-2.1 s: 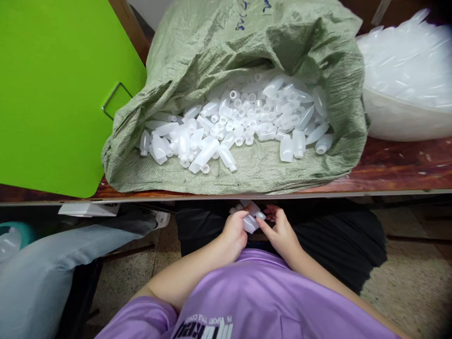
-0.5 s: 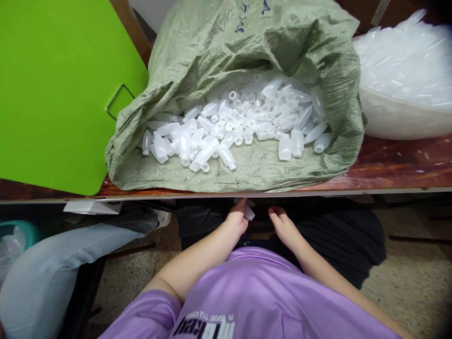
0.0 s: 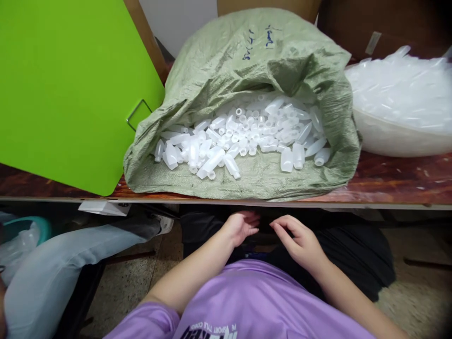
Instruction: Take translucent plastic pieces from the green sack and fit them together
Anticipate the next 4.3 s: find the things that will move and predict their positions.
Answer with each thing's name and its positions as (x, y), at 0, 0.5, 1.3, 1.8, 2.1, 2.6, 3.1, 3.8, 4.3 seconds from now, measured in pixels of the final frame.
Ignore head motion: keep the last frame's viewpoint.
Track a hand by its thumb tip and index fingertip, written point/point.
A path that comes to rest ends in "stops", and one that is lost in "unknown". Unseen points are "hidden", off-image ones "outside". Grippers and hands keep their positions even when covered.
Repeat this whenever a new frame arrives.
translucent plastic bottle: (213, 161) (214, 162) (244, 220) (249, 225) (248, 228) (246, 231) (250, 217) hidden hidden
small translucent cap: hidden hidden (256, 219) (262, 224) (261, 227) (257, 231) (255, 214) hidden hidden
translucent plastic bottle: hidden hidden (207, 169) (207, 169) (207, 169) (207, 169) (207, 169) (208, 167) (214, 175)
small translucent cap: hidden hidden hidden hidden hidden hidden hidden (224, 177) (250, 183)
left hand: (253, 213)/(257, 211) (213, 167)/(211, 160) (240, 227)/(239, 228) (246, 237)/(246, 236) (247, 239)/(246, 238) (245, 239)/(243, 240) (256, 242)/(247, 218) (205, 175)/(204, 170) (207, 183)/(208, 179)
right hand: (275, 227)/(272, 228) (239, 156)/(241, 153) (264, 229)/(248, 219) (263, 229)/(257, 219) (262, 236)/(257, 224) (256, 233)/(255, 235) (265, 222)/(266, 218) (219, 182)/(219, 175) (248, 189)/(245, 180)

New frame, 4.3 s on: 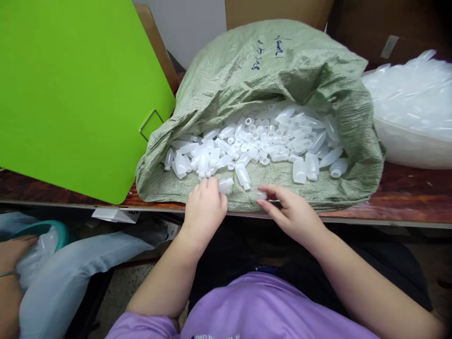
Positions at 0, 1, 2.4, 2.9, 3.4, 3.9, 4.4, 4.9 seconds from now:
translucent plastic bottle: (225, 186) (253, 241) hidden hidden hidden hidden hidden hidden
small translucent cap: (262, 196) (266, 244) hidden hidden hidden hidden hidden hidden
translucent plastic bottle: hidden hidden (203, 165) (203, 160) (242, 228) (245, 265) (250, 255) (255, 250)
small translucent cap: hidden hidden (219, 189) (233, 203) (255, 226) (263, 269) (267, 257) (272, 250)
left hand: (217, 195)/(218, 190) (252, 256)/(250, 253) (229, 235)/(241, 237) (200, 169)/(208, 165) (247, 240)/(252, 231) (259, 248)/(250, 286) (263, 238)/(252, 269) (271, 232)/(258, 262)
right hand: (260, 203)/(257, 192) (267, 249)/(262, 244) (218, 193)/(219, 183) (237, 206)/(230, 192) (268, 240)/(252, 234) (281, 295)/(264, 298) (282, 272)/(265, 271) (276, 253)/(271, 257)

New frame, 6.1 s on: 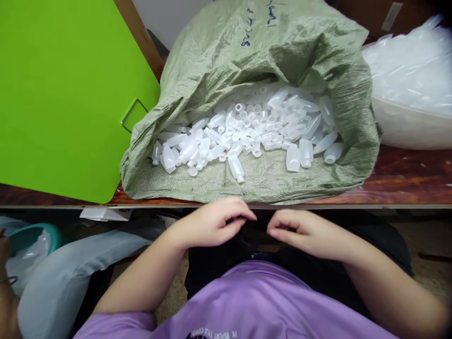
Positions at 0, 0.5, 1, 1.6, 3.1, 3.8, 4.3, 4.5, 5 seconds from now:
translucent plastic bottle: (237, 169) (238, 176) (244, 207) (249, 228) hidden hidden hidden hidden hidden
small translucent cap: (256, 152) (256, 155) (253, 207) (261, 231) hidden hidden hidden hidden hidden
translucent plastic bottle: hidden hidden hidden hidden hidden (193, 154) (196, 157) (232, 194) (244, 254)
small translucent cap: hidden hidden hidden hidden hidden (249, 157) (254, 188) (250, 194) (260, 257)
left hand: (242, 222)/(257, 221) (229, 176)/(240, 167) (245, 211)/(239, 210) (246, 235)/(245, 233) unknown
right hand: (272, 232)/(270, 237) (252, 161)/(254, 154) (269, 217)/(250, 208) (268, 229)/(262, 229) (282, 226)/(280, 229) (250, 164)/(251, 156) (251, 195)/(252, 188) (252, 205)/(249, 191) (272, 267)/(250, 260)

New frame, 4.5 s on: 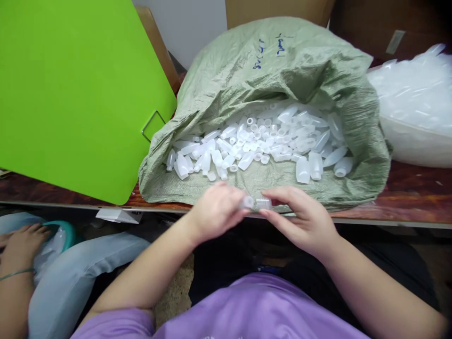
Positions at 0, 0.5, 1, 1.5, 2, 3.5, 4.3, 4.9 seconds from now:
translucent plastic bottle: (245, 202) (256, 262) (259, 246) (263, 250) (264, 254) (252, 273) (265, 272) hidden
small translucent cap: (263, 202) (272, 266) (274, 247) (276, 249) (277, 255) (271, 274) (273, 271) hidden
left hand: (242, 209)/(244, 197) (265, 303)/(260, 282) (276, 279)/(260, 261) (278, 278)/(261, 263) (279, 286)/(263, 266) (268, 291)/(257, 284) (277, 297)/(265, 287) (265, 245)/(269, 233)
right hand: (265, 213)/(262, 199) (285, 278)/(263, 269) (277, 258)/(270, 246) (278, 255)/(276, 257) (281, 258)/(276, 263) (273, 285)/(268, 269) (266, 268)/(275, 277) (291, 247)/(286, 249)

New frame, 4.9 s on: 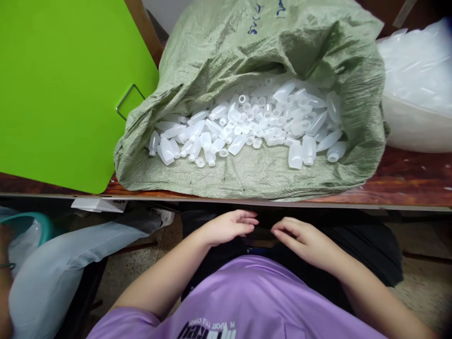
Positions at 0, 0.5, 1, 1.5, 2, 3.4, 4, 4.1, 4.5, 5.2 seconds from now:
translucent plastic bottle: hidden (188, 140) (194, 150) (242, 232) (252, 252) (259, 251) hidden hidden hidden hidden
small translucent cap: hidden (221, 153) (235, 170) (263, 227) (277, 248) (275, 251) hidden hidden hidden hidden
translucent plastic bottle: hidden hidden hidden (189, 146) (189, 146) (189, 146) (189, 146) (189, 146) (189, 145) (199, 135)
small translucent cap: hidden hidden hidden hidden hidden hidden hidden hidden (214, 174) (246, 173)
left hand: (253, 230)/(257, 218) (180, 153)/(192, 150) (195, 160)/(201, 151) (254, 252)/(255, 245) (264, 233)/(258, 265) (268, 276)/(258, 264) (254, 237)/(251, 214) (246, 237)/(250, 222) (179, 151)/(191, 145) (201, 153)/(209, 144)
right hand: (277, 231)/(273, 233) (220, 156)/(226, 151) (231, 175)/(227, 166) (263, 236)/(251, 219) (283, 253)/(270, 250) (268, 254)/(283, 260) (276, 225)/(274, 222) (271, 230)/(267, 231) (213, 179)/(214, 175) (244, 179)/(245, 174)

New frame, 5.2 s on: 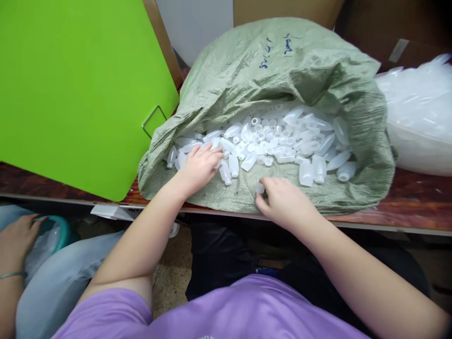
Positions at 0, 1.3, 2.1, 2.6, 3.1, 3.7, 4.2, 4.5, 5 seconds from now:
translucent plastic bottle: (215, 151) (258, 265) (264, 251) (265, 261) (264, 254) (264, 265) (268, 264) (264, 236) hidden
small translucent cap: (260, 188) (272, 268) (276, 249) (279, 263) (277, 254) (277, 267) (274, 266) (270, 233) hidden
left hand: (218, 167)/(224, 159) (270, 304)/(275, 293) (278, 280)/(274, 273) (276, 288)/(275, 281) (278, 281)/(267, 274) (275, 291)/(265, 283) (265, 267)/(265, 265) (263, 250)/(260, 230) (233, 191)/(245, 188)
right hand: (258, 194)/(258, 189) (286, 281)/(266, 276) (279, 255)/(274, 249) (283, 262)/(275, 264) (279, 263)/(273, 251) (273, 272)/(275, 270) (271, 250)/(279, 276) (282, 236)/(277, 239) (296, 209)/(292, 211)

